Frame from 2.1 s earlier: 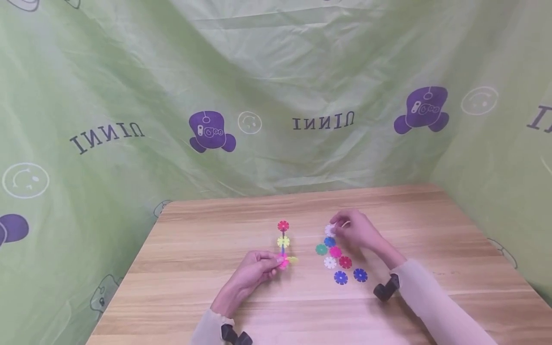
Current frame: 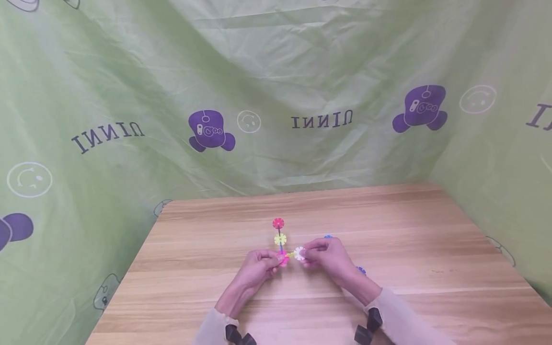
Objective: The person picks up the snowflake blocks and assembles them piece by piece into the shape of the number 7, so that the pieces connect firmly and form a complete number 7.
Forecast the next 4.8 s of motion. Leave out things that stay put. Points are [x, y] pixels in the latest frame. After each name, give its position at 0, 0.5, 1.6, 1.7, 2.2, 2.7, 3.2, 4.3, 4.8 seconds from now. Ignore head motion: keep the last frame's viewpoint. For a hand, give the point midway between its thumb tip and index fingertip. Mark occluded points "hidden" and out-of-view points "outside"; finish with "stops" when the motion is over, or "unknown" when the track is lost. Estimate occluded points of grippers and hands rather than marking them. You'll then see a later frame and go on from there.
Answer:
light blue snowflake block: [328, 237] [328, 237] [328, 237] [328, 237] [327, 239] [327, 239] [329, 237] [319, 241] [311, 247]
right hand: [303, 254] [303, 254] [330, 241] [330, 241] [330, 242] [330, 241] [330, 241] [321, 243] [315, 250]

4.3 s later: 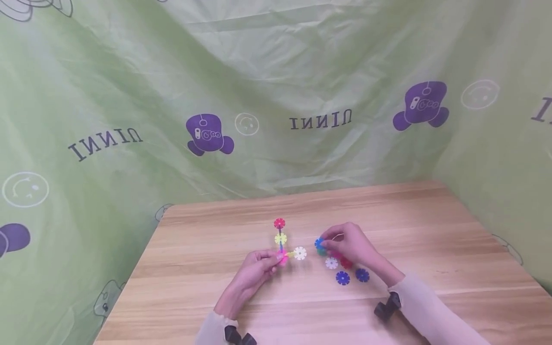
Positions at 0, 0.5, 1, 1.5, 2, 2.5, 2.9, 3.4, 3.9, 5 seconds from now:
light blue snowflake block: [320, 243] [312, 251] [310, 252] [307, 254] stops
pink snowflake block: [336, 252] [336, 252] [336, 252] [336, 252] [336, 252] [336, 252] [336, 252] [336, 252] [335, 250] [316, 251]
right hand: [323, 245] [317, 253] [315, 256] [312, 257] [309, 257] [314, 253] [334, 250] [339, 254] [338, 254] [320, 252]

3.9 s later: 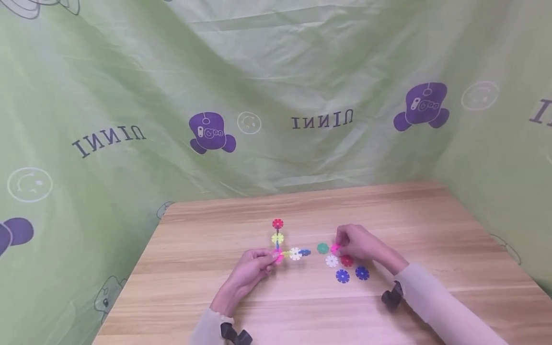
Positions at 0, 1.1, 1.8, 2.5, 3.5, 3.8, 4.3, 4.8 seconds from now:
pink snowflake block: [336, 248] [317, 249] [317, 246] [316, 250] [313, 247] [310, 248] stops
right hand: [338, 252] [321, 250] [320, 247] [317, 252] [316, 246] [323, 244] [322, 252] [323, 252]

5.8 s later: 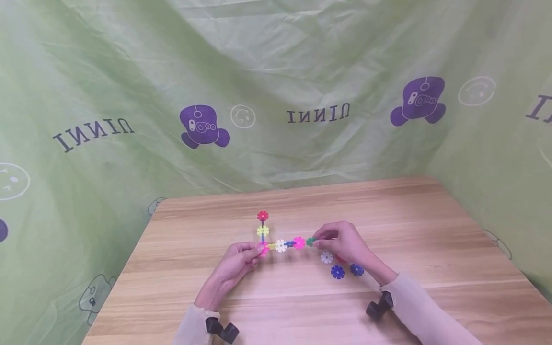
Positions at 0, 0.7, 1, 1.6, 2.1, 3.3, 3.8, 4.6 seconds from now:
multicolored snowflake block assembly: [263, 241] [267, 246] [265, 242] [261, 230] [258, 225] [251, 225] [253, 224] [254, 228]
white snowflake block: [280, 245] [284, 250] [283, 246] [277, 236] [269, 235] [263, 235] [264, 235] [267, 238]
light blue snowflake block: [290, 244] [292, 247] [291, 244] [285, 236] [277, 238] [271, 238] [273, 237] [276, 240]
pink snowflake block: [298, 242] [301, 245] [300, 243] [295, 236] [286, 240] [279, 239] [282, 240] [285, 242]
green snowflake block: [310, 241] [309, 241] [308, 240] [304, 235] [294, 244] [289, 243] [291, 244] [294, 245]
red snowflake block: hidden hidden hidden hidden hidden [338, 249] [310, 245] [304, 248]
left hand: [264, 252] [270, 257] [267, 251] [271, 242] [287, 246] [282, 245] [283, 246] [287, 247]
right hand: [315, 245] [312, 246] [311, 245] [307, 240] [298, 248] [339, 254] [313, 247] [307, 250]

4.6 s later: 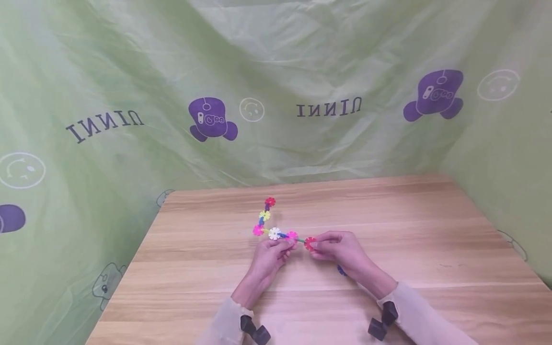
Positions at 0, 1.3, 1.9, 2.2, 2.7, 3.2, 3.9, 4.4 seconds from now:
white snowflake block: [333, 254] [333, 254] [333, 254] [333, 254] [332, 254] [322, 264] [320, 267] [316, 248]
right hand: [314, 246] [307, 246] [334, 246] [337, 256] [337, 259] [333, 256] [322, 271] [320, 250]

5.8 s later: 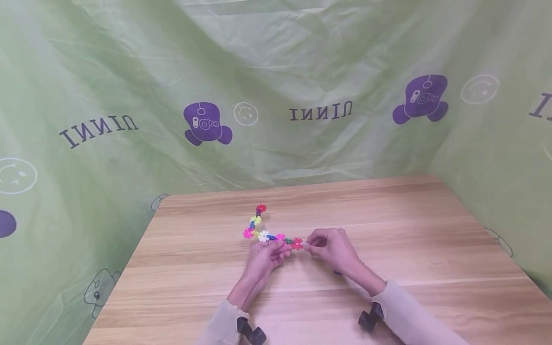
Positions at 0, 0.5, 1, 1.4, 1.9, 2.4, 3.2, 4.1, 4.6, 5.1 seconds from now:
dark blue snowflake block: [358, 266] [358, 266] [358, 266] [359, 264] [332, 247] [319, 248] [317, 249] [314, 249] [311, 248] [309, 247]
right hand: [307, 249] [327, 253] [363, 269] [363, 269] [335, 249] [322, 249] [320, 250] [321, 248] [337, 264] [341, 272]

